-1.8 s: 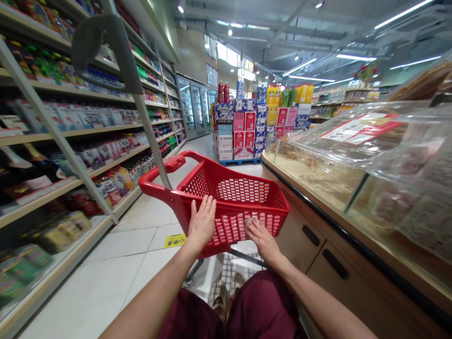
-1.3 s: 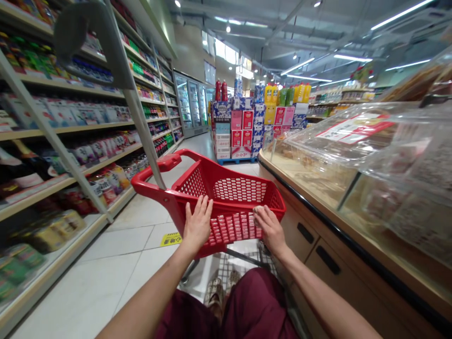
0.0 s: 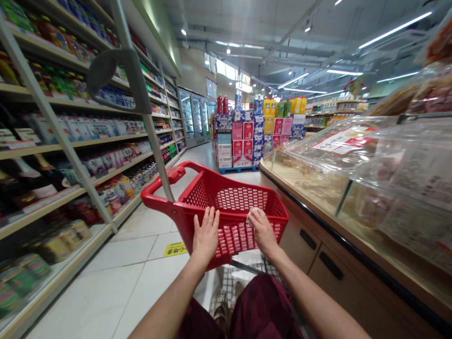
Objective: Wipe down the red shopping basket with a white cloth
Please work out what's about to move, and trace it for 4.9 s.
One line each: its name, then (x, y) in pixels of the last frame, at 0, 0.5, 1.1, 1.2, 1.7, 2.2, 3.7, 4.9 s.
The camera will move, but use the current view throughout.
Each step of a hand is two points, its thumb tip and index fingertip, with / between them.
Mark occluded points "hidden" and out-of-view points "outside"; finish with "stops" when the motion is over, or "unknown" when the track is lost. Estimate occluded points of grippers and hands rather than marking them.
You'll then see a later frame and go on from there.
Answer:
white cloth: (251, 218) (256, 218) (257, 218) (239, 218) (247, 218) (265, 217) (263, 217) (196, 213)
left hand: (211, 231)/(218, 211) (211, 234)/(218, 214) (212, 236)/(219, 215) (212, 237)/(220, 215) (212, 238)/(220, 216) (214, 238)/(222, 216) (216, 239)/(223, 217) (186, 230)/(193, 209)
right hand: (261, 223)/(252, 215) (261, 222)/(253, 216) (260, 220)/(252, 216) (248, 223)/(240, 217) (254, 224)/(244, 217) (265, 222)/(256, 215) (268, 223)/(259, 216) (205, 219)/(196, 211)

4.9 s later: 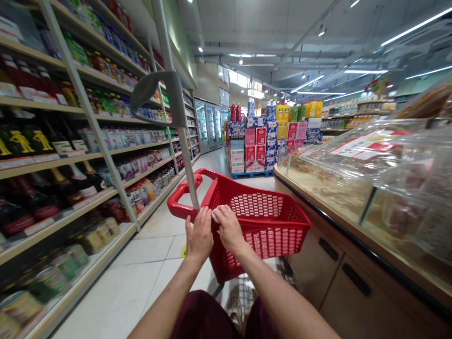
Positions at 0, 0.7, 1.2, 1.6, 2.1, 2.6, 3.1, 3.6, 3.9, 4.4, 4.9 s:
white cloth: (216, 215) (260, 220) (267, 219) (281, 221) (296, 221) (262, 221) (271, 220) (295, 221) (295, 221) (288, 221) (253, 222)
left hand: (208, 229)/(214, 211) (222, 231)/(228, 213) (235, 234)/(238, 216) (232, 235)/(237, 217) (233, 237)/(237, 218) stops
right hand: (224, 221)/(215, 213) (266, 225)/(259, 218) (277, 226)/(267, 218) (290, 229)/(280, 219) (292, 225)/(285, 218) (273, 228)/(263, 220) (280, 229)/(269, 219) (292, 226)/(287, 218) (298, 229)/(289, 219) (286, 223)/(279, 216) (263, 225)/(254, 218)

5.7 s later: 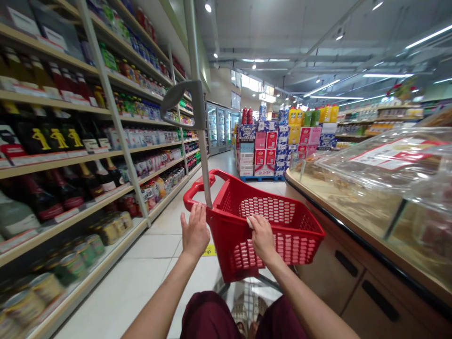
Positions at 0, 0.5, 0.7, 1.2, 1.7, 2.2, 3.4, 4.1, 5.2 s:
white cloth: (251, 222) (221, 233) (216, 214) (223, 238) (255, 219) (267, 221) (296, 252) (272, 240) (244, 239)
left hand: (201, 227)/(204, 205) (197, 224)/(206, 207) (197, 223)/(206, 207) (196, 224)/(206, 206) (213, 225)/(220, 206) (225, 229)/(231, 211) (233, 235)/(237, 215) (233, 236)/(237, 216) (217, 230)/(223, 211)
right hand: (256, 225)/(247, 217) (223, 234)/(215, 230) (215, 235)/(208, 229) (220, 245)/(214, 243) (255, 223)/(247, 217) (267, 223)/(262, 218) (296, 259)/(286, 250) (272, 252)/(262, 245) (242, 247)/(234, 242)

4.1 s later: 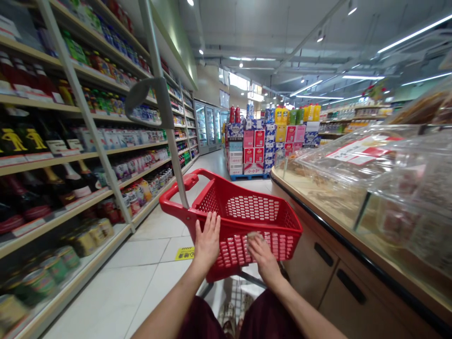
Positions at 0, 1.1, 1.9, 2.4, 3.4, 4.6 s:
white cloth: (253, 238) (225, 239) (198, 237) (193, 219) (244, 222) (272, 224)
left hand: (214, 236)/(218, 216) (197, 232)/(203, 212) (172, 226)/(179, 206) (172, 228)/(180, 207) (214, 233)/(217, 215) (225, 239)/(228, 218)
right hand: (253, 250)/(244, 244) (224, 248)/(216, 243) (193, 246)/(187, 244) (193, 239)/(184, 233) (250, 227)/(244, 220) (280, 237)/(270, 226)

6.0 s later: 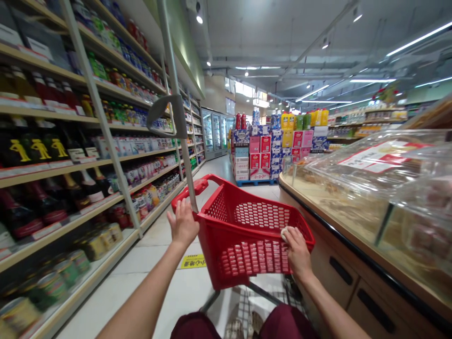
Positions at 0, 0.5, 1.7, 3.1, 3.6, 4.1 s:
white cloth: (285, 234) (219, 220) (203, 190) (203, 179) (200, 157) (203, 153)
left hand: (193, 220)/(190, 203) (198, 227)/(199, 209) (196, 238)/(200, 216) (192, 243)/(202, 215) (191, 242)/(202, 216) (193, 239)/(203, 216)
right hand: (293, 245)/(283, 232) (222, 225)/(215, 214) (210, 209)/(197, 203) (208, 196)/(195, 190) (208, 183)/(195, 177) (207, 181)/(194, 174)

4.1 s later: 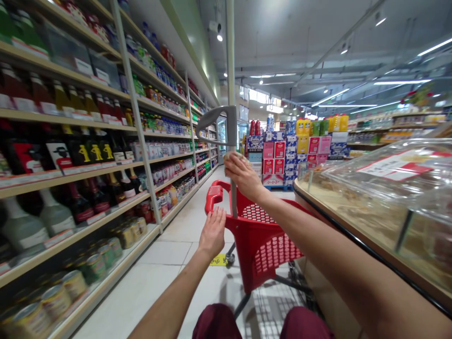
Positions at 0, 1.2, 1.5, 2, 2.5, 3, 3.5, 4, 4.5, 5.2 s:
white cloth: (230, 158) (242, 247) (239, 248) (242, 252) (241, 232) (236, 224) (240, 224) (242, 233) (241, 242) (242, 218)
right hand: (233, 181)/(223, 176) (242, 258)/(234, 253) (240, 257)/(233, 252) (241, 260)/(233, 253) (244, 249)/(236, 242) (242, 238)/(234, 232) (244, 238)/(236, 231) (243, 246)/(235, 240) (243, 251)/(235, 246) (250, 229)/(239, 218)

